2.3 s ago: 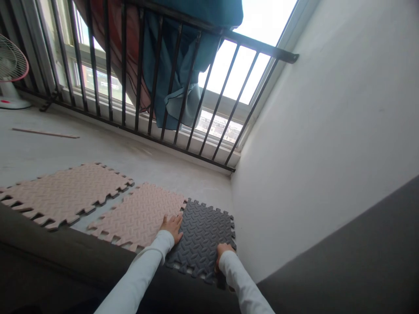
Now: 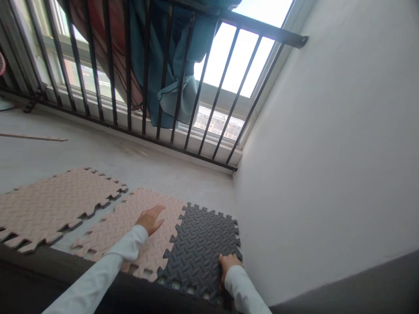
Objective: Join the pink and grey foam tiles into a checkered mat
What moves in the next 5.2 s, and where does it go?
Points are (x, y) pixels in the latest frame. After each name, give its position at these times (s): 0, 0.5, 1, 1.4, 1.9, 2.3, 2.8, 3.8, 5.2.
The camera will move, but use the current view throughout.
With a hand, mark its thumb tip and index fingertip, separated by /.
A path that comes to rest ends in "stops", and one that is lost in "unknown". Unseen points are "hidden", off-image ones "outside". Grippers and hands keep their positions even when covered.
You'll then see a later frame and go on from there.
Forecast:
pink foam tile: (60, 202) (90, 201) (124, 199) (211, 217) (212, 215) (213, 200) (213, 192) stops
right hand: (227, 296)/(221, 254) (219, 291)/(219, 262) (220, 287)/(218, 260) (213, 277)/(217, 257) (197, 239)/(213, 227) (199, 216)/(213, 210) (202, 208)/(214, 203) (214, 215)/(228, 213) (200, 215)/(206, 209)

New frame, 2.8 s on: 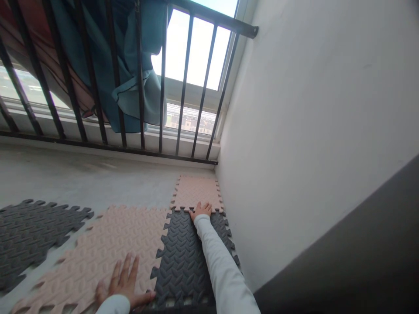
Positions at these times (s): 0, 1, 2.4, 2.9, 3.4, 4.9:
right hand: (188, 211)/(200, 202) (202, 214)/(216, 208) (188, 218)/(193, 210) (182, 214)/(184, 210) (183, 218)/(186, 210) (170, 215)/(176, 210)

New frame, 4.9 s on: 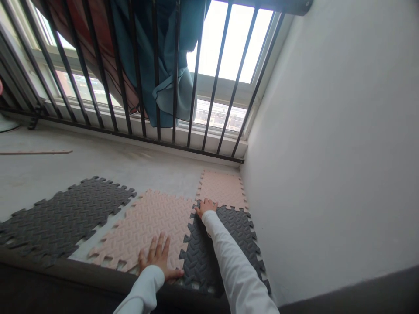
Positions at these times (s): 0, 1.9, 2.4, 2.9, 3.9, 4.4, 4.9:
dark grey foam tile: (72, 214) (72, 214) (115, 181) (177, 176) stops

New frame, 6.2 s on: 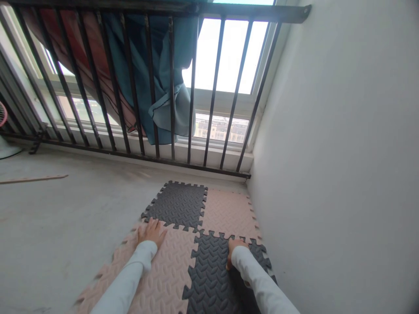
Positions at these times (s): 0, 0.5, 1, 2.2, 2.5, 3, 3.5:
left hand: (164, 230)/(160, 223) (161, 234)/(155, 224) (165, 252)/(159, 229) (163, 255)/(157, 231) (163, 255)/(157, 232) (163, 257)/(159, 232) (164, 250)/(159, 228)
right hand: (228, 273)/(230, 242) (230, 275)/(230, 242) (209, 232)/(214, 223) (195, 200)/(203, 196) (194, 198)/(203, 194) (199, 192)/(204, 189) (213, 273)/(216, 248)

